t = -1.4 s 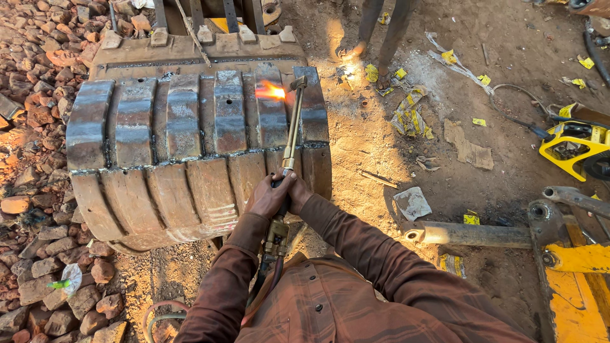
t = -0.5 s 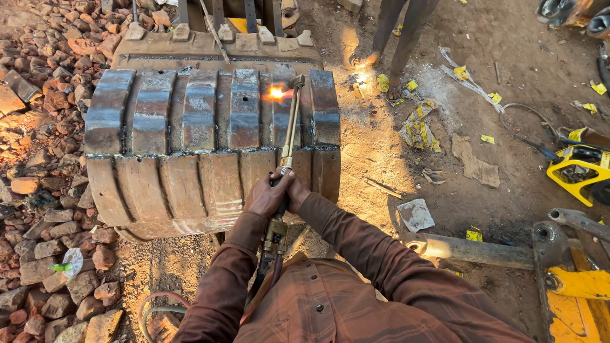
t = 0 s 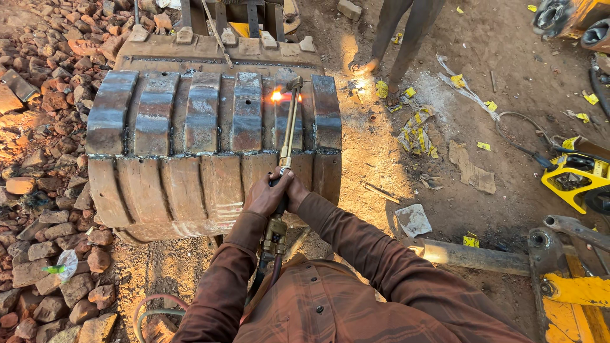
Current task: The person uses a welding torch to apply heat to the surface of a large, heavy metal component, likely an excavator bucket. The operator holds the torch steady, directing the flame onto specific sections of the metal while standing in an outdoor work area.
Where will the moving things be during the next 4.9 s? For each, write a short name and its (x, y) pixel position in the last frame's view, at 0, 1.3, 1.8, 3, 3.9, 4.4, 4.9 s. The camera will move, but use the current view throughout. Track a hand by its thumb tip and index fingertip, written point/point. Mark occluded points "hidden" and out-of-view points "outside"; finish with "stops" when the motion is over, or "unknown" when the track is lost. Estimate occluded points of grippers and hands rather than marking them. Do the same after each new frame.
brass gas welding torch: (285, 163) (336, 213) (383, 287) (403, 304) (403, 296) stops
left hand: (290, 175)/(272, 178) (285, 249)/(266, 227) outside outside outside outside outside
right hand: (274, 171)/(269, 178) (318, 218)/(314, 212) (368, 293)/(364, 288) (385, 305)/(384, 299) (385, 298)/(383, 291) stops

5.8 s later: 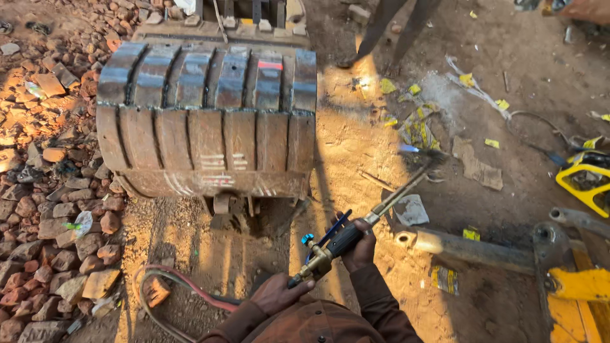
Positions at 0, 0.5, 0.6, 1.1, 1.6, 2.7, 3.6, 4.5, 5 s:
brass gas welding torch: (371, 219) (356, 167) (354, 168) (334, 156) (309, 155) (314, 140) (313, 139) (306, 139) (308, 141)
left hand: (311, 285)/(291, 302) (323, 253)/(313, 267) (319, 254)/(309, 269) (312, 241)/(306, 260) (305, 237)/(306, 259) (297, 193)/(307, 206) (307, 198)/(314, 214) (299, 204)/(306, 216) (299, 206)/(306, 218)
right hand: (359, 224)/(352, 221) (338, 182)/(339, 173) (337, 183)/(337, 176) (320, 171)/(311, 169) (302, 168)/(302, 166) (304, 153)/(303, 155) (302, 152)/(292, 156) (295, 152)/(291, 156) (296, 154)/(289, 157)

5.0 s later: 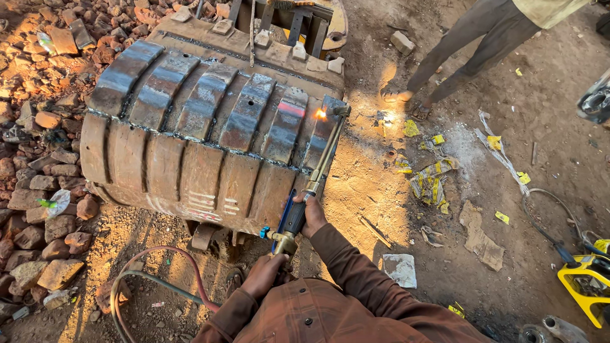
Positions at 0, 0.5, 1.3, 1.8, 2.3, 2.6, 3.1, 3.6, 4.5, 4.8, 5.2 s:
left hand: (284, 256)/(288, 269) (285, 255)/(287, 269) (285, 258)/(287, 273) (284, 259)/(284, 274) (284, 262)/(284, 276) (285, 261)/(285, 274) (284, 260)/(285, 273) (282, 258)/(284, 273) (282, 259)/(284, 272) (283, 260)/(284, 273) (284, 242)/(265, 265)

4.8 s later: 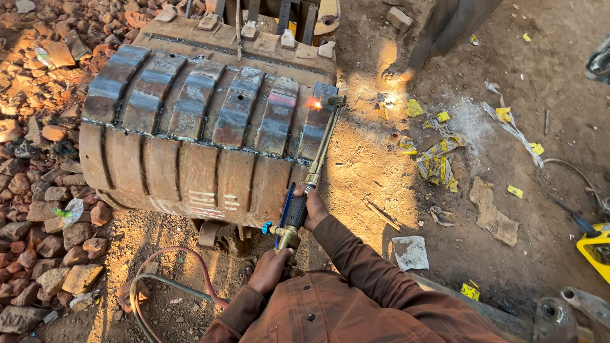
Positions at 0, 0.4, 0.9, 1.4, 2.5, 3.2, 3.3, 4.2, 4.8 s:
left hand: (290, 250)/(292, 263) (288, 233)/(272, 257) (327, 182)/(297, 175) (327, 184)/(306, 182) (319, 184)/(308, 191) (318, 181)/(304, 186) (317, 181)/(303, 186) (307, 177)/(296, 190) (306, 174)/(300, 190)
right hand: (297, 192)/(286, 193) (300, 194)/(295, 191) (309, 180)/(292, 185) (314, 178)/(300, 183) (313, 179)/(296, 187) (308, 177)/(295, 183) (307, 178)/(294, 184) (300, 178)/(287, 186) (300, 176)/(287, 184)

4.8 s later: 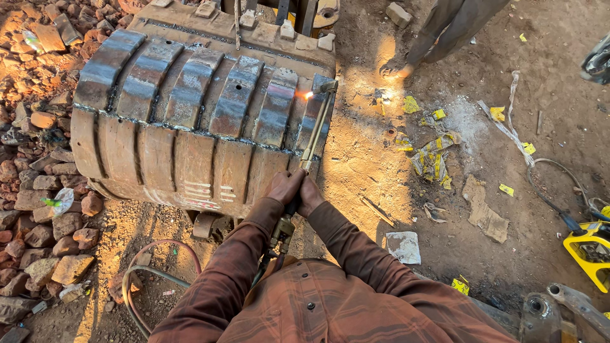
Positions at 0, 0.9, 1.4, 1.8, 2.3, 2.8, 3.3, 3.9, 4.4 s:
brass gas welding torch: (305, 165) (305, 167) (308, 169) stops

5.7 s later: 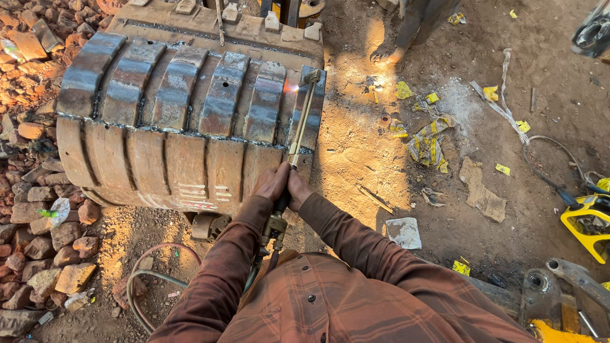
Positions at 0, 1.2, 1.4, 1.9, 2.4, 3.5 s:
brass gas welding torch: (293, 160) (297, 161) (299, 161) (301, 163) (305, 164) (307, 163)
left hand: (285, 162)/(284, 177) (289, 163)/(290, 179) (289, 163)/(290, 179) (293, 164)/(292, 180) (297, 164)/(295, 176) (300, 163)/(299, 175)
right hand: (286, 168)/(272, 173) (290, 168)/(276, 173) (290, 169)/(277, 172) (292, 170)/(279, 173) (295, 169)/(282, 173) (298, 167)/(283, 173)

